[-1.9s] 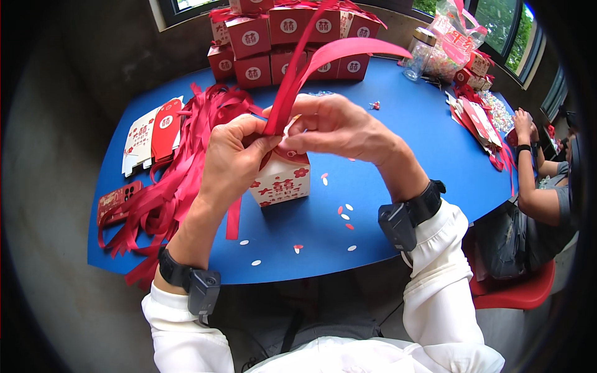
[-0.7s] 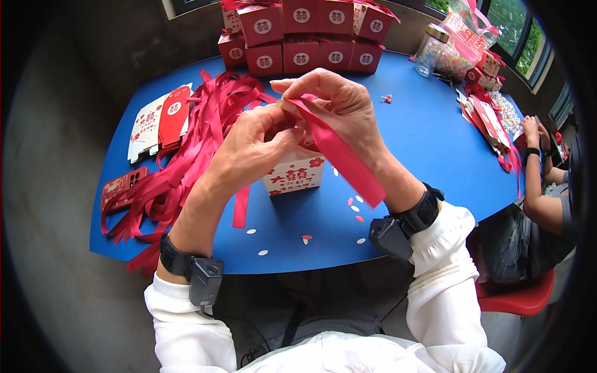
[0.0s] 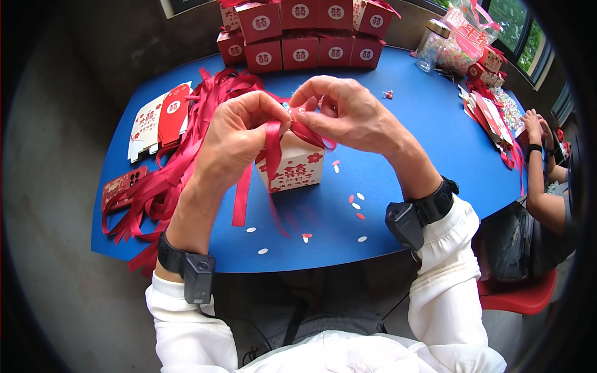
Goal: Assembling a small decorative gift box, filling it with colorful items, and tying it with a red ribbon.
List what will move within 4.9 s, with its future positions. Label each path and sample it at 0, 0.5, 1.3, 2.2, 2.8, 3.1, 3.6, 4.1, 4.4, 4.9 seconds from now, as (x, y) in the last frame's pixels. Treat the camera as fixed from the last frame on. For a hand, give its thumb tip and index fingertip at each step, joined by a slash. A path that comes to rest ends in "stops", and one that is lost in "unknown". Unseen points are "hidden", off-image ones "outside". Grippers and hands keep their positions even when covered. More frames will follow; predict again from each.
red satin ribbon: (288, 117) (286, 120) (289, 114) (285, 126) (286, 132) (286, 135) (286, 131) (285, 132) (286, 133) (289, 121)
left hand: (283, 121)/(286, 115) (284, 115)/(282, 108) (280, 117)/(280, 109) (268, 126)/(263, 122) (254, 113)/(257, 118) (271, 145)/(254, 144) (273, 130)/(259, 137) (271, 133)/(259, 139) (271, 131)/(260, 140) (248, 122)/(276, 111)
right hand: (296, 115)/(295, 110) (295, 120)/(291, 116) (308, 103)/(290, 107) (313, 78)/(306, 106) (309, 94)/(308, 117) (315, 87)/(311, 111) (346, 76)/(332, 85) (287, 86)/(283, 71) (287, 138)/(286, 135) (276, 142)/(293, 142)

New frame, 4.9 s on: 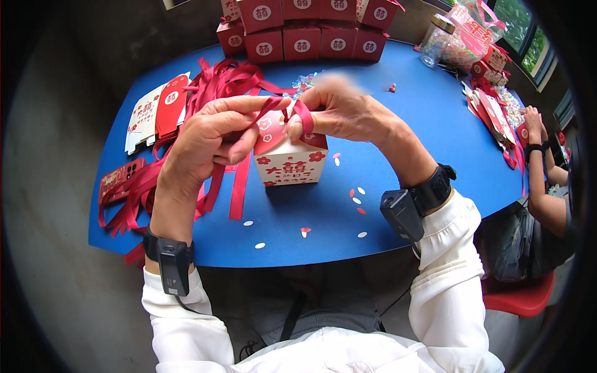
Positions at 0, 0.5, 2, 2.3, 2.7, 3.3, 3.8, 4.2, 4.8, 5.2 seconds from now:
red satin ribbon: (290, 110) (291, 114) (282, 121) (282, 118) (282, 119) (285, 121) (291, 124) (290, 125) stops
left hand: (246, 111)/(276, 100) (277, 126)/(292, 98) (272, 123)/(273, 110) (271, 120)/(271, 110) (273, 121)/(269, 118) (268, 128)/(270, 124) (251, 135)/(247, 136) (242, 139)/(233, 138) (237, 139)/(230, 143) (234, 137)/(226, 143)
right hand: (276, 132)/(293, 133) (271, 130)/(289, 129) (286, 125)/(292, 118) (287, 123)/(294, 115) (294, 118)/(301, 118) (296, 113)/(296, 100) (314, 115)/(314, 105) (315, 116)/(314, 107) (316, 116)/(312, 108) (311, 118)/(306, 108)

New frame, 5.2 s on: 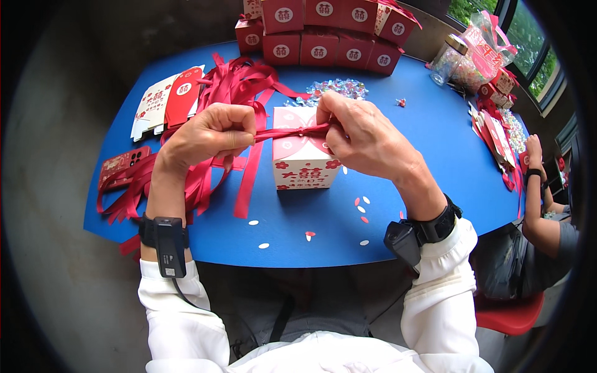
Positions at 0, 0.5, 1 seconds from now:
white and red gift box: (304, 151) (303, 151) (291, 144)
left hand: (252, 136)/(242, 141) (255, 160)/(270, 102) (258, 159)/(267, 111)
right hand: (330, 126)/(326, 115) (335, 177)/(313, 86) (316, 171)/(295, 81)

